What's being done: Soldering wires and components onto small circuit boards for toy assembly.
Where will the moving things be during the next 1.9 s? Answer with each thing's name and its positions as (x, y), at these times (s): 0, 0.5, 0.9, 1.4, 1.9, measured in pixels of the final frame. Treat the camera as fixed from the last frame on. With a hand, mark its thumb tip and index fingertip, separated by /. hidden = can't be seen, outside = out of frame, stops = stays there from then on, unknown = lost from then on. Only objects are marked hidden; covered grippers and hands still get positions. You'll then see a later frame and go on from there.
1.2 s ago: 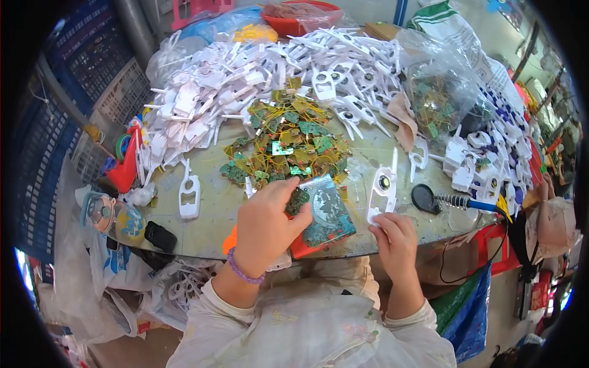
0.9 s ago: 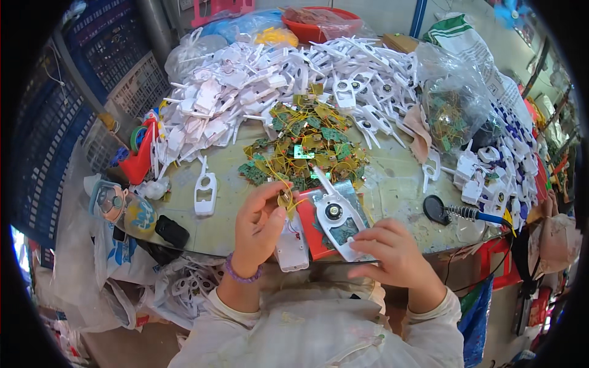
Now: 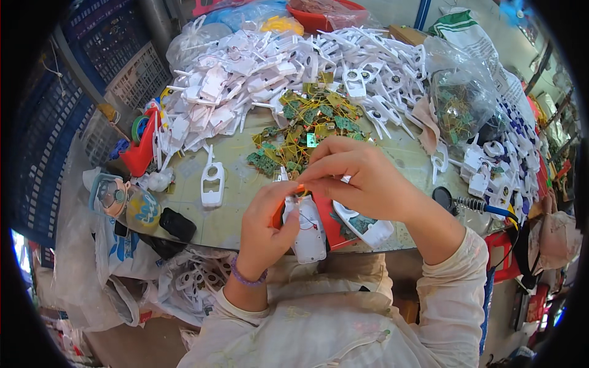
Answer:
white plastic toy shell with speaker: (361, 222) (361, 222) (356, 206) (353, 210) (353, 210)
small green circuit board with yellow wires: (298, 192) (312, 193) (334, 213) (339, 215) (332, 211)
blue-handled soldering iron: (493, 210) (493, 210) (493, 210) (492, 212) (488, 253)
left hand: (294, 212)/(293, 185) (311, 202)/(311, 189) (331, 217)/(334, 208) (337, 217)/(338, 213) (337, 212)/(334, 211)
right hand: (315, 189)/(302, 178) (326, 197)/(326, 182) (365, 258)/(373, 224) (495, 208)/(497, 207) (500, 259)/(503, 249)

